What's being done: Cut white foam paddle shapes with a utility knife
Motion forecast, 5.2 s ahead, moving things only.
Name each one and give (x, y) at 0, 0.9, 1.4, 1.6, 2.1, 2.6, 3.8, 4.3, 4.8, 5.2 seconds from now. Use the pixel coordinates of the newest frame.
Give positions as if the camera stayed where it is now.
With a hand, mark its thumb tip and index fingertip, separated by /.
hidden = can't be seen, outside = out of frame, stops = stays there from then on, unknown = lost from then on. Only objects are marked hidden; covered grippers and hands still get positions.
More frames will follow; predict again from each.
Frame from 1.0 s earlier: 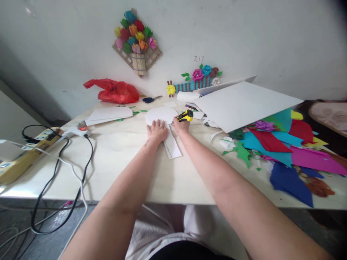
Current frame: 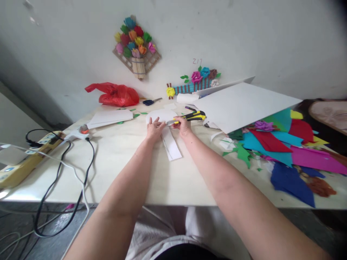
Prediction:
white foam paddle cutout: (164, 123) (165, 123) (163, 123) (163, 122) (159, 119) (152, 114) (165, 117) stops
yellow and black utility knife: (192, 117) (200, 115) (188, 117) (188, 118) (185, 118) (200, 121) (194, 115) (196, 115) (191, 115) (189, 114)
left hand: (165, 123)/(166, 125) (158, 115)/(160, 114) (157, 122)/(156, 122) (159, 122)/(155, 122) (156, 123)/(156, 124) (151, 121)/(151, 122) (160, 122)/(160, 124) stops
right hand: (175, 117)/(175, 117) (186, 110)/(188, 111) (176, 116)/(175, 116) (176, 116)/(177, 116) (174, 115)/(174, 115) (187, 114)/(189, 115) (179, 116)/(179, 117) (180, 116)/(181, 117) (177, 117)/(179, 117) (175, 117)/(177, 117)

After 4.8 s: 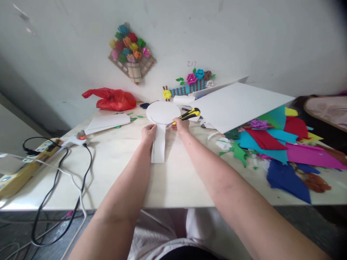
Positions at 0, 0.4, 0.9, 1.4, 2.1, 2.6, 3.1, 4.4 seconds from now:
yellow and black utility knife: (187, 116) (185, 116) (184, 115) (184, 114) (180, 112) (178, 111) stops
right hand: (173, 119)/(175, 119) (171, 119)/(173, 119) (170, 118)/(172, 118) (169, 115)/(172, 118) (165, 116)/(170, 120) stops

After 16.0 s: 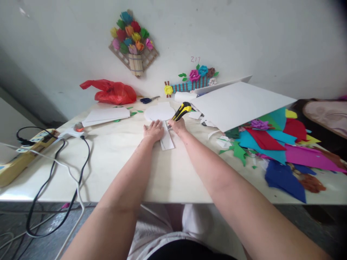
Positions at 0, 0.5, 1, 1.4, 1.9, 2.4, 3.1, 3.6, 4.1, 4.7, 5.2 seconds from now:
white foam paddle cutout: (161, 119) (161, 119) (161, 119) (161, 119) (161, 119) (161, 119) (161, 119) (161, 119) (161, 120) (160, 110) (162, 106)
yellow and black utility knife: (181, 112) (181, 115) (179, 116) (178, 115) (179, 115) (178, 115) (177, 113) (179, 110) (178, 117) (185, 119) (185, 119)
right hand: (169, 121)/(169, 122) (169, 120)/(169, 121) (167, 121)/(168, 121) (167, 121)/(168, 122) (168, 120)/(169, 122) (167, 121)/(168, 123) (167, 121)/(167, 124) (169, 121)/(169, 123) (168, 120)/(168, 120) (172, 113)/(172, 113) unknown

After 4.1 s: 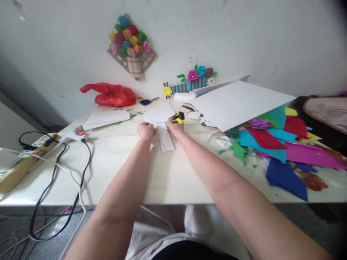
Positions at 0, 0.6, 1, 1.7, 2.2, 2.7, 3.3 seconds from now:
white foam paddle cutout: (160, 121) (159, 112) (161, 107) (155, 105) (161, 106) (159, 114) (162, 118)
yellow and black utility knife: (177, 118) (185, 120) (185, 119) (185, 119) (187, 118) stops
left hand: (153, 125)/(152, 122) (158, 121)/(155, 124) (158, 119)/(156, 122) (157, 122)/(164, 120) (155, 119)/(158, 122) (157, 122)/(151, 119) (159, 128)/(157, 122)
right hand: (168, 121)/(168, 121) (171, 115)/(171, 114) unknown

